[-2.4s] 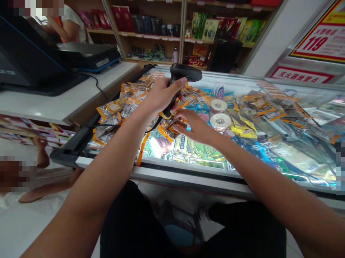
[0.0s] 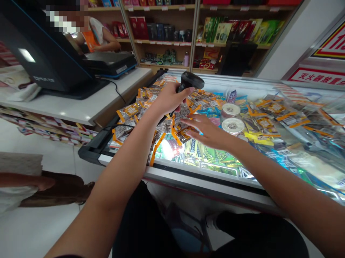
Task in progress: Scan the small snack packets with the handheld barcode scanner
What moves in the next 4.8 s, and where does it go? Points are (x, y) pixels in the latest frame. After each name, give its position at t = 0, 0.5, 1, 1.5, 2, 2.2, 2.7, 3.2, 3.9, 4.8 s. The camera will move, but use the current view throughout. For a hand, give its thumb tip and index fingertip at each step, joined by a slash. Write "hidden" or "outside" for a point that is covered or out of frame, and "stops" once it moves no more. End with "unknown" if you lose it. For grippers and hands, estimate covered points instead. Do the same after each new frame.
black handheld barcode scanner: (188, 84) (192, 87) (206, 93) (206, 91) (204, 89) (205, 89) (204, 91) (205, 92) (209, 102) (185, 80)
orange-edged snack packet: (183, 117) (215, 123) (234, 105) (237, 104) (290, 98) hidden hidden hidden hidden hidden
orange-edged brown snack packet: (182, 130) (218, 135) (229, 131) (229, 131) (229, 131) (229, 131) (226, 132) (232, 122) (250, 101) (272, 107)
left hand: (194, 89)/(188, 95) (196, 94)/(192, 99) (208, 100)/(200, 107) (209, 95)/(199, 110) (208, 94)/(199, 105) (209, 94)/(199, 105) (208, 96)/(199, 106) (209, 98)/(201, 107) (214, 104)/(203, 118) (191, 87)/(186, 94)
right hand: (188, 134)/(179, 125) (208, 129)/(211, 115) (224, 114)/(237, 93) (229, 113)/(247, 84) (281, 104)/(301, 84) unknown

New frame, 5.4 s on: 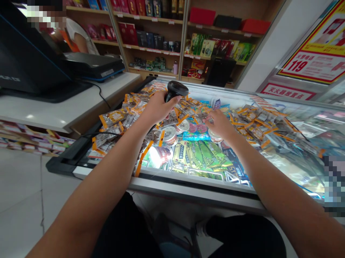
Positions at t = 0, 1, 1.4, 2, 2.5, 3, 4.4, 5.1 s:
black handheld barcode scanner: (175, 91) (195, 108) (199, 116) (194, 102) (180, 90) (177, 89) (196, 120) (173, 88)
orange-edged snack packet: (204, 115) (219, 114) (224, 111) (245, 113) hidden hidden hidden hidden
orange-edged snack packet: hidden hidden hidden hidden hidden (189, 115) (217, 115) (261, 115)
left hand: (180, 98)/(175, 104) (195, 118)/(192, 118) (195, 126)/(188, 127) (193, 113)/(189, 116) (183, 94)/(182, 100) (182, 93)/(178, 100) (193, 128)/(187, 129) (178, 93)/(175, 100)
right hand: (204, 120)/(204, 119) (220, 113)/(227, 106) (226, 109)/(235, 98) (247, 109)/(253, 102) unknown

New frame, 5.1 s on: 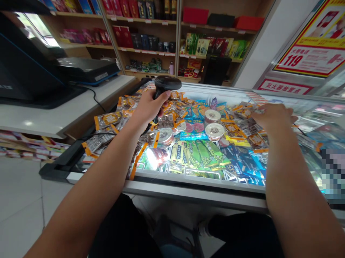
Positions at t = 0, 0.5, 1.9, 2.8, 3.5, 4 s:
black handheld barcode scanner: (164, 88) (162, 87) (180, 107) (170, 92) (158, 84) (162, 86)
orange-edged snack packet: hidden (183, 107) (215, 103) (228, 111) hidden hidden
orange-edged snack packet: hidden hidden hidden hidden (163, 121) (176, 120)
left hand: (169, 94)/(166, 100) (168, 93)/(165, 99) (183, 109)/(179, 122) (174, 94)/(171, 105) (164, 86)/(163, 97) (167, 88)/(167, 98)
right hand: (250, 113)/(258, 109) (187, 108)/(186, 102) (217, 105)/(213, 108) (218, 110)/(218, 108) (199, 118)/(199, 110) (179, 130)/(177, 113)

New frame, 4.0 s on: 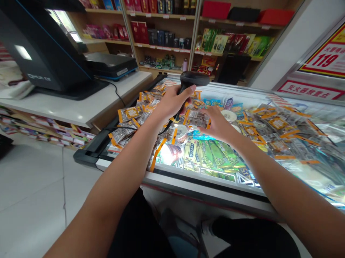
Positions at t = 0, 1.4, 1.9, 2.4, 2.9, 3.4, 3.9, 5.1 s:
black handheld barcode scanner: (189, 84) (209, 107) (189, 83) (190, 84) (190, 84) (206, 109) (206, 111) (191, 89)
orange-edged snack packet: (197, 118) (226, 119) (285, 117) hidden hidden hidden hidden hidden
orange-edged snack packet: hidden hidden hidden (197, 111) (210, 111) (238, 111) (240, 109) hidden
left hand: (195, 87)/(191, 96) (207, 116)/(199, 119) (192, 89)/(188, 97) (194, 90)/(191, 97) (194, 88)/(191, 97) (210, 112)/(200, 123) (210, 115)/(198, 126) (197, 90)/(193, 101)
right hand: (197, 129)/(197, 112) (226, 125)/(231, 104) (275, 117)/(291, 111) (196, 119)/(201, 107) (208, 115)/(206, 110) (233, 117)/(237, 115) (238, 113)/(232, 106) (195, 117)/(203, 112)

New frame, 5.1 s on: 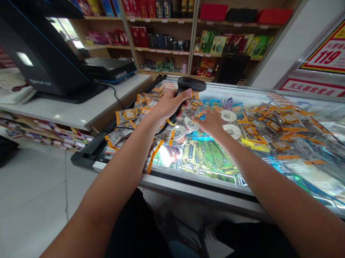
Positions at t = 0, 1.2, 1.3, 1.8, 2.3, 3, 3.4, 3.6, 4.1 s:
black handheld barcode scanner: (186, 89) (203, 105) (201, 102) (185, 87) (184, 88) (205, 111) (198, 111) (199, 112) (192, 86)
orange-edged snack packet: (194, 112) (222, 117) (228, 114) (274, 110) hidden hidden hidden hidden hidden
orange-edged snack packet: hidden hidden (206, 110) (206, 110) (199, 111) (228, 111) (229, 111) (237, 114) (250, 119)
left hand: (192, 90)/(189, 101) (205, 110)/(197, 117) (204, 107)/(197, 114) (189, 89)/(186, 99) (189, 91)/(185, 99) (199, 122)/(196, 122) (188, 121)/(188, 120) (188, 122)/(189, 121) (191, 100)/(188, 101)
right hand: (192, 117)/(201, 112) (233, 113)/(237, 112) (239, 111)/(242, 109) (267, 111)/(275, 100) (195, 118)/(196, 107) (232, 112)/(231, 115) (235, 110)/(234, 113) unknown

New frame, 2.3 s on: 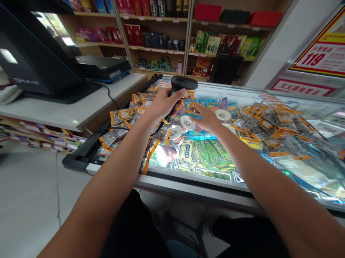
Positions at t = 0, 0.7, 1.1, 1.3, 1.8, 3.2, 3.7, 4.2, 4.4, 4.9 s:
black handheld barcode scanner: (179, 87) (201, 110) (193, 110) (194, 111) (187, 85) (178, 80) (199, 106) (198, 107) (198, 106) (181, 88)
orange-edged snack packet: (194, 110) (221, 110) (223, 110) (230, 113) (243, 118) hidden hidden hidden hidden hidden
orange-edged snack packet: hidden hidden hidden hidden hidden (206, 104) (227, 97) (227, 99) (229, 98) (261, 112)
left hand: (184, 90)/(181, 98) (195, 121)/(192, 121) (184, 120)/(184, 119) (183, 121)/(185, 120) (186, 100)/(184, 100) (182, 90)/(180, 94) (202, 111)/(196, 117) (202, 112)/(196, 118) (201, 110)/(196, 116) (186, 91)/(183, 99)
right hand: (191, 117)/(192, 106) (226, 111)/(226, 114) (229, 109)/(229, 112) unknown

